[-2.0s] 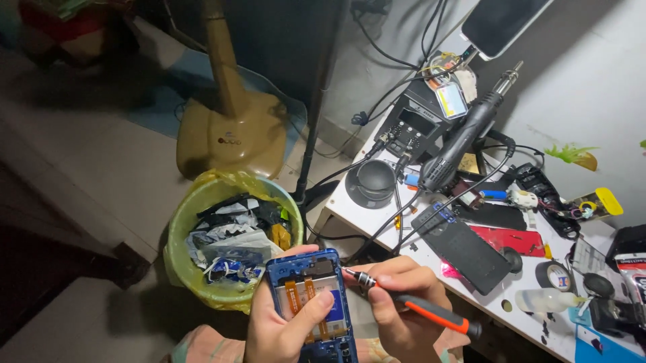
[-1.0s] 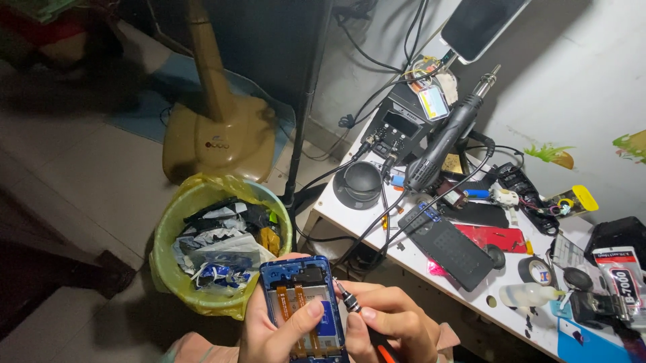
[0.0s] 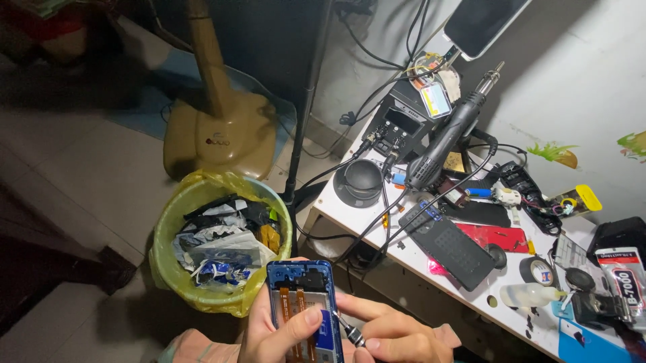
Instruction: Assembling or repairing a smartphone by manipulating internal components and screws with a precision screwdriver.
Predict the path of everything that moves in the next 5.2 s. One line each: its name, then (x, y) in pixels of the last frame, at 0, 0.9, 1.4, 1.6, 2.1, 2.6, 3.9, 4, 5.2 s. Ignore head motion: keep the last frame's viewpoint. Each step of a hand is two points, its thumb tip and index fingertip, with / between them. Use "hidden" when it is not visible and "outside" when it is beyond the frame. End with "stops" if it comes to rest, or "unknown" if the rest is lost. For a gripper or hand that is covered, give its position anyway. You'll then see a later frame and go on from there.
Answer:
blue smartphone with exposed internals: (305, 323) (296, 312) (293, 309) (291, 311) (290, 308) (287, 309) (298, 315) (295, 312) (322, 324)
orange and black precision screwdriver: (365, 348) (382, 352) (364, 354) (360, 351) (365, 351) (375, 351) (372, 340) (379, 355) (396, 329)
left hand: (309, 316)/(306, 264) (298, 299)/(301, 270) (292, 296)/(287, 268) (292, 296)/(284, 265) (291, 296)/(275, 260) (292, 297)/(267, 259) (308, 303)/(294, 274) (302, 299)/(288, 270) (332, 315)/(315, 269)
right hand: (358, 350)/(382, 349) (370, 342)/(386, 339) (354, 349)/(372, 348) (345, 347)/(364, 355) (350, 336)/(369, 343) (351, 333)/(366, 338) (345, 330)/(357, 317) (357, 339)/(372, 339) (366, 309)/(381, 300)

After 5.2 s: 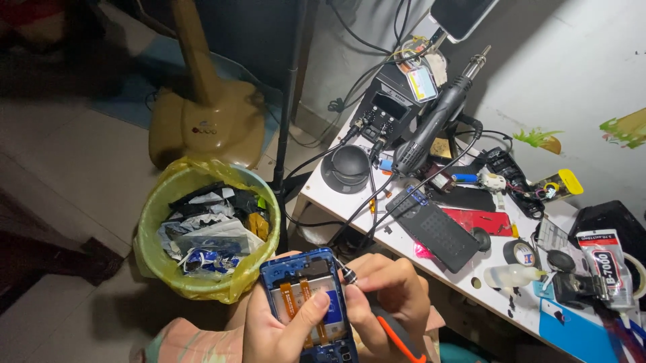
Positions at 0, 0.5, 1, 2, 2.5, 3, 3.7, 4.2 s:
blue smartphone with exposed internals: (309, 313) (318, 320) (322, 321) (327, 319) (338, 326) (339, 329) (340, 328) (345, 330)
orange and black precision screwdriver: (380, 315) (414, 295) (413, 283) (408, 284) (401, 295) (400, 300) (408, 304) (413, 308)
left hand: (319, 303)/(301, 259) (331, 312)/(321, 263) (326, 313)/(326, 266) (331, 313)/(330, 266) (341, 322)/(349, 282) (345, 327)/(350, 285) (342, 330)/(351, 286) (345, 335)/(357, 293)
right hand: (350, 296)/(365, 286) (370, 292)/(382, 282) (371, 286)/(373, 275) (366, 286)/(367, 277) (360, 293)/(359, 288) (358, 302)/(360, 293) (365, 305)/(366, 298) (365, 309)/(366, 299)

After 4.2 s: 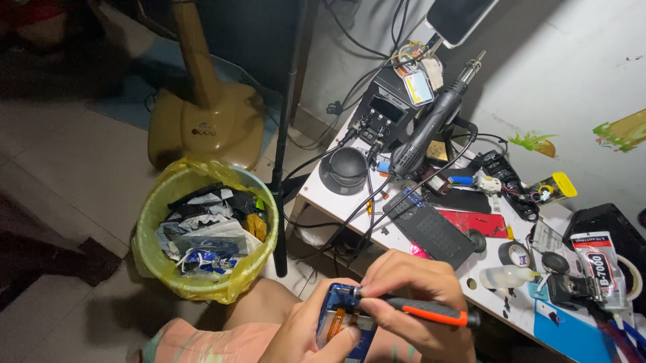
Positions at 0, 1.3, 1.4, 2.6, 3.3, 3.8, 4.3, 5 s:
blue smartphone with exposed internals: (345, 329) (341, 324) (341, 324) (340, 326) (334, 314) (342, 343) (309, 305) (294, 349)
orange and black precision screwdriver: (414, 307) (403, 306) (404, 307) (399, 311) (372, 303) (266, 223) (338, 280) (325, 280)
left hand: (346, 333)/(357, 292) (343, 327)/(357, 282) (344, 326)/(356, 283) (345, 327)/(357, 287) (337, 325)/(355, 299) (341, 352)/(341, 334) (311, 309)/(314, 282) (320, 327)/(321, 311)
right hand: (366, 307)/(367, 297) (363, 305)/(363, 294) (363, 304)/(363, 295) (359, 308)/(359, 299) (353, 305)/(335, 287) (236, 227)/(250, 229) (318, 287)/(297, 270) (307, 277)/(300, 266)

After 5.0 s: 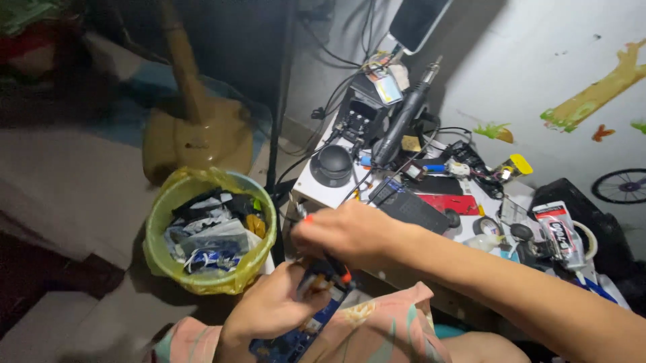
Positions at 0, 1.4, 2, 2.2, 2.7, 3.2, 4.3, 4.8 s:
blue smartphone with exposed internals: (301, 321) (337, 242) (326, 242) (320, 245) (319, 247) (332, 258) (367, 284) (373, 288)
orange and black precision screwdriver: (325, 250) (428, 255) (433, 302) (424, 319) (413, 323) (415, 310) (467, 278) (470, 280)
left hand: (322, 299)/(323, 287) (266, 269)/(316, 232) (362, 293)/(366, 256) (356, 295)/(354, 254) (353, 300)/(346, 249) (362, 313)/(355, 268) (360, 327)/(370, 257) (372, 322)/(365, 252)
right hand: (309, 249)/(303, 239) (401, 241)/(407, 229) (426, 299)/(434, 278) (414, 312)/(424, 303) (402, 318)/(414, 310) (403, 297)/(414, 294) (443, 267)/(450, 258) (448, 270)/(459, 265)

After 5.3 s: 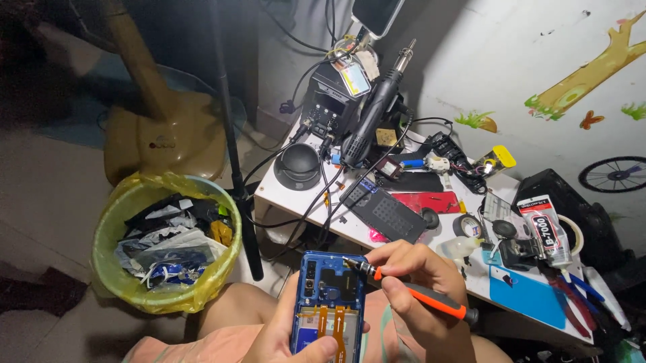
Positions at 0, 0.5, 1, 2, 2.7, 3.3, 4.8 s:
blue smartphone with exposed internals: (329, 315) (335, 318) (337, 322) (336, 320) (349, 338) (354, 344) (353, 343)
orange and black precision screwdriver: (412, 289) (423, 285) (420, 285) (428, 285) (403, 331) (407, 328) (400, 329)
left hand: (328, 337)/(330, 269) (335, 344)/(337, 274) (336, 349)/(340, 277) (329, 345)/(337, 276) (358, 310)/(352, 297) (357, 303)/(359, 301) (335, 297)/(339, 292)
right hand: (390, 289)/(390, 278) (401, 286)/(396, 278) (399, 289)/(393, 279) (408, 286)/(403, 273) (372, 320)/(375, 306) (378, 319)/(382, 307) (374, 316)/(376, 312)

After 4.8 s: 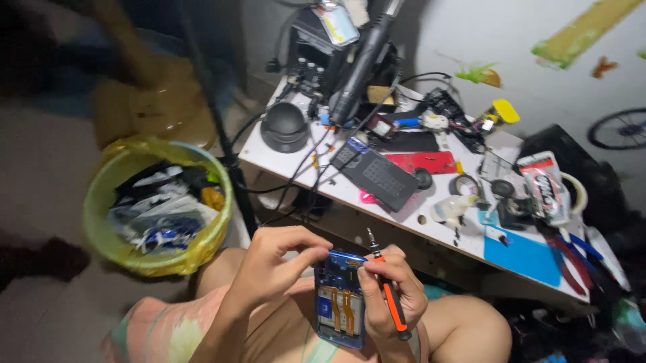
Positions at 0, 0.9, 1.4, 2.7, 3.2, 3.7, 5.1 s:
blue smartphone with exposed internals: (341, 298) (327, 340) (337, 329) (331, 324) stops
orange and black precision screwdriver: (389, 285) (400, 328) (402, 308) (390, 302) (388, 300) (387, 303) (382, 301)
left hand: (322, 255)/(327, 250) (337, 300)/(335, 285) (348, 302)/(351, 291) (342, 296)/(346, 285) (340, 296)/(344, 284) (342, 297)/(345, 287) (342, 301)/(346, 288)
right hand: (363, 273)/(365, 269) (384, 313)/(397, 295) (382, 302)/(386, 299) (367, 302)/(374, 294) (366, 302)/(373, 293) (362, 301)/(369, 294) (357, 298)/(364, 290)

